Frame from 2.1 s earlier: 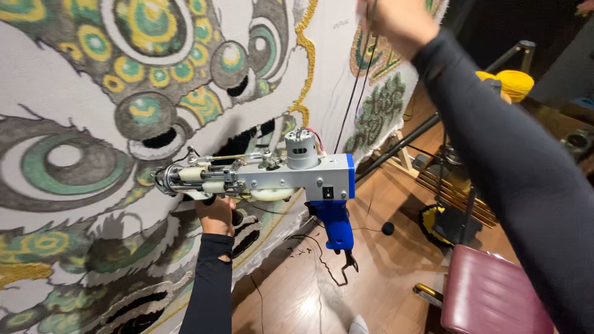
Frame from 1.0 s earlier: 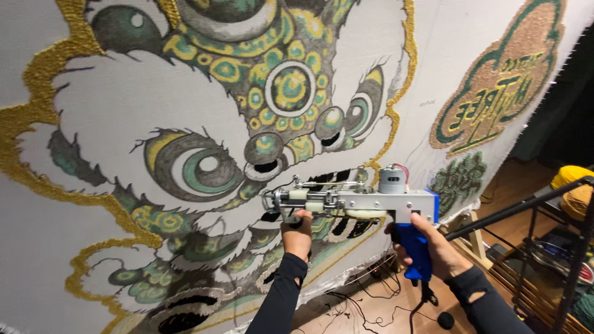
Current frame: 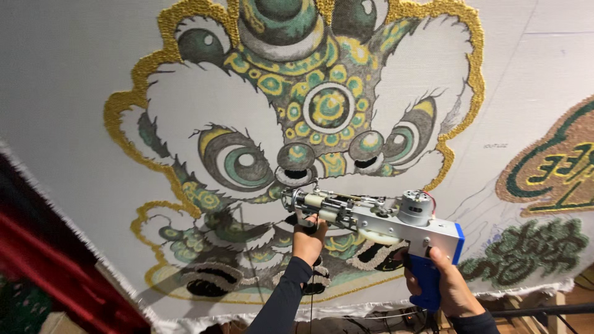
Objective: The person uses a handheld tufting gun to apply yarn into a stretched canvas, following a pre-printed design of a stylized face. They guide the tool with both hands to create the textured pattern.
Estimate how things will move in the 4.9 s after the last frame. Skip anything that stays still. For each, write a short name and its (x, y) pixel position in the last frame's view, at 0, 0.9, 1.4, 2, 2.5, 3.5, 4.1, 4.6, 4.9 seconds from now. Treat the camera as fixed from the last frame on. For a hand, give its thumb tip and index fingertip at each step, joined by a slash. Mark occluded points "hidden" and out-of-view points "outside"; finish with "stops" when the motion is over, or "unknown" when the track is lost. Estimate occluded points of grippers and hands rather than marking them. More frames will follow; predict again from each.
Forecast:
silver and blue tufting gun: (390, 227) (424, 233) (400, 238) (377, 219) (369, 215) (367, 216) (369, 216) (361, 214) (358, 214)
black yarn strand: (313, 288) (346, 283) (328, 283) (310, 266) (303, 260) (301, 261) (299, 259) stops
left hand: (326, 220)/(325, 227) (359, 222)/(358, 215) (333, 220)/(334, 221) (318, 208)/(319, 207) (313, 203)/(315, 204) (312, 206)/(313, 207) (314, 206)/(315, 204) (310, 205)/(311, 201) (309, 206)/(309, 202)
right hand: (435, 249)/(399, 258) (468, 270)/(432, 267) (413, 278)/(412, 283) (384, 261)/(382, 262) (375, 259)/(378, 265) (370, 258)/(369, 260) (371, 259)/(370, 260) (364, 258)/(360, 258) (361, 255)/(362, 263)

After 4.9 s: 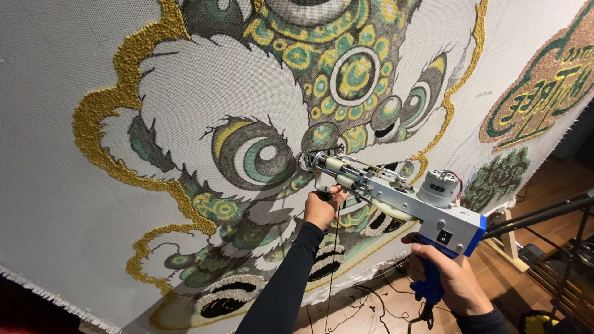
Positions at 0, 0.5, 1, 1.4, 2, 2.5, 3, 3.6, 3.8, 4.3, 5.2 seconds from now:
silver and blue tufting gun: (405, 201) (402, 201) (405, 205) (408, 204) (404, 200) (387, 189) (368, 187) (361, 191) (360, 190) (358, 187) (353, 186)
black yarn strand: (335, 247) (333, 247) (334, 251) (332, 250) (334, 247) (330, 242) (324, 238) (321, 237) (322, 234) (320, 232) hidden
left hand: (346, 193)/(342, 189) (345, 193)/(341, 189) (345, 195)/(341, 191) (345, 195)/(342, 191) (345, 192)/(341, 187) (337, 182)/(333, 181) (330, 178)/(330, 178) (322, 175)/(324, 178) (323, 174)/(326, 175) (320, 172)/(322, 171) (318, 166)/(319, 173)
right hand: (418, 246)/(418, 253) (414, 247)/(413, 250) (417, 250)/(412, 250) (419, 249)/(417, 252) (415, 245)/(418, 251) (396, 231)/(398, 237) (378, 229)/(377, 226) (372, 233)/(370, 229) (369, 233)/(369, 236) (365, 229)/(366, 232) (362, 225)/(363, 224)

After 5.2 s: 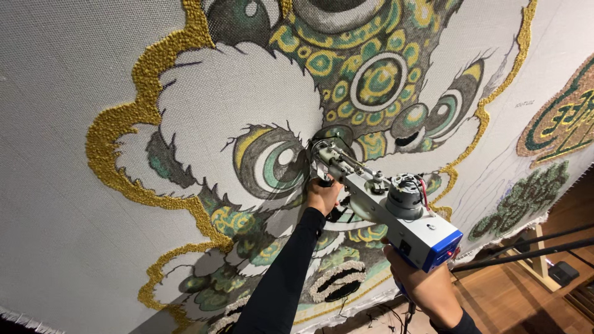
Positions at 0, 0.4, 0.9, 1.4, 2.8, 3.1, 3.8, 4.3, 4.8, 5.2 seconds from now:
silver and blue tufting gun: (377, 204) (378, 202) (382, 199) (410, 202) (435, 220) (433, 220) (424, 216) (393, 203) (390, 198) (393, 198)
black yarn strand: hidden hidden hidden (359, 248) (365, 272) (362, 272) (362, 267) (347, 253) (346, 252) (347, 257)
left hand: (338, 181)/(339, 188) (339, 178)/(338, 184) (338, 176)/(334, 180) (355, 186)/(353, 189) (367, 208)/(371, 212) (369, 210)/(370, 210) (367, 207)/(365, 207) (351, 191)/(348, 197) (350, 188)/(343, 182) (350, 188)/(346, 194)
right hand: (389, 250)/(390, 248) (389, 248)/(391, 249) (391, 246)/(393, 249) (424, 255)/(425, 255) (458, 274)/(457, 279) (457, 275)/(442, 264) (448, 269)/(446, 276) (411, 255)/(408, 252) (407, 244)/(404, 245) (408, 246)/(405, 246)

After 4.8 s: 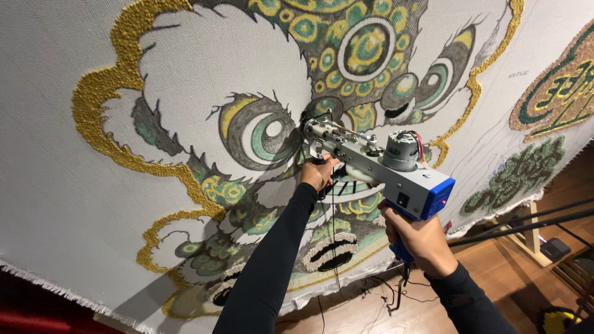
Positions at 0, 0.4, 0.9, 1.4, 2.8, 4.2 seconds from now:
silver and blue tufting gun: (375, 168) (377, 168) (374, 167) (374, 176) (374, 163) (407, 166)
black yarn strand: (334, 223) (334, 227) (335, 227) (338, 233) (338, 218) (361, 236)
left hand: (338, 160)/(332, 156) (337, 160)/(333, 166) (327, 162)/(323, 170) (299, 169)/(290, 166) (295, 158)/(285, 150) (348, 168)/(338, 152)
right hand: (386, 210)/(383, 211) (386, 210)/(383, 211) (387, 213)/(382, 212) (384, 222)/(383, 224) (379, 208)/(377, 211) (425, 220)/(409, 214)

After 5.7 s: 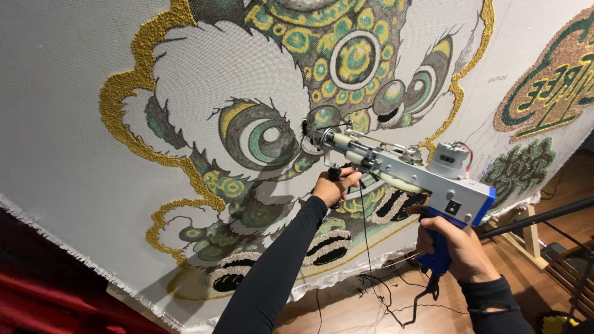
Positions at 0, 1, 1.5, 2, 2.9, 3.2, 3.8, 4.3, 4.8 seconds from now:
silver and blue tufting gun: (413, 175) (400, 173) (399, 170) (379, 163) (369, 161) (365, 160) (366, 169) (364, 170) (360, 164)
black yarn strand: (366, 232) (353, 230) (352, 226) (350, 223) (346, 225) (345, 226) (345, 227) (346, 227) (343, 220)
left hand: (357, 175)/(357, 171) (351, 184)/(349, 186) (350, 185)/(347, 188) (338, 176)/(335, 179) (313, 169)/(294, 164) (303, 169)/(289, 164) (298, 166)/(286, 160) (291, 160)/(284, 156) (289, 157)/(281, 153)
right hand: (427, 221)/(414, 215) (414, 215)/(418, 226) (411, 214)/(400, 210) (389, 204)/(382, 202) (376, 199)/(372, 197) (374, 202)/(373, 201) (373, 207)/(368, 204) (375, 209)/(371, 203) (367, 206)/(368, 203)

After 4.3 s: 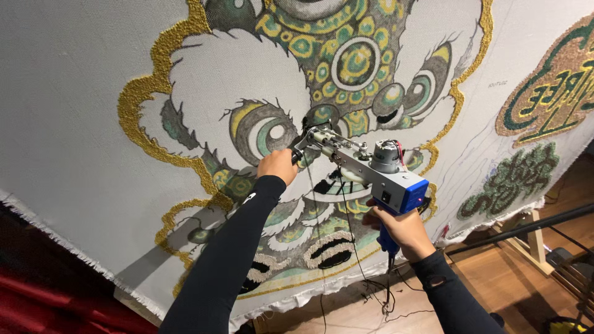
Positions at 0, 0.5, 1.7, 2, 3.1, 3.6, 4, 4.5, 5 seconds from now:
silver and blue tufting gun: (366, 172) (362, 167) (360, 161) (360, 160) (364, 152) (367, 150) (369, 150) (405, 160) (457, 188)
black yarn strand: (349, 227) (346, 220) (339, 211) hidden hidden hidden hidden (368, 227) (394, 238)
left hand: (296, 164)/(289, 161) (294, 161)/(286, 157) (291, 155)/(284, 151) (290, 153)/(284, 149) (291, 148)/(284, 143) (292, 147)/(284, 142) (295, 148)/(287, 141) (350, 168)/(344, 159) (385, 187)/(389, 187)
right hand: (377, 208)/(373, 203) (369, 206)/(370, 203) (367, 197)/(366, 199) (368, 196)/(368, 198) (367, 189)/(369, 193) (368, 188)/(369, 193) (373, 189)/(370, 190) (426, 206)/(413, 198) (481, 239)/(460, 221)

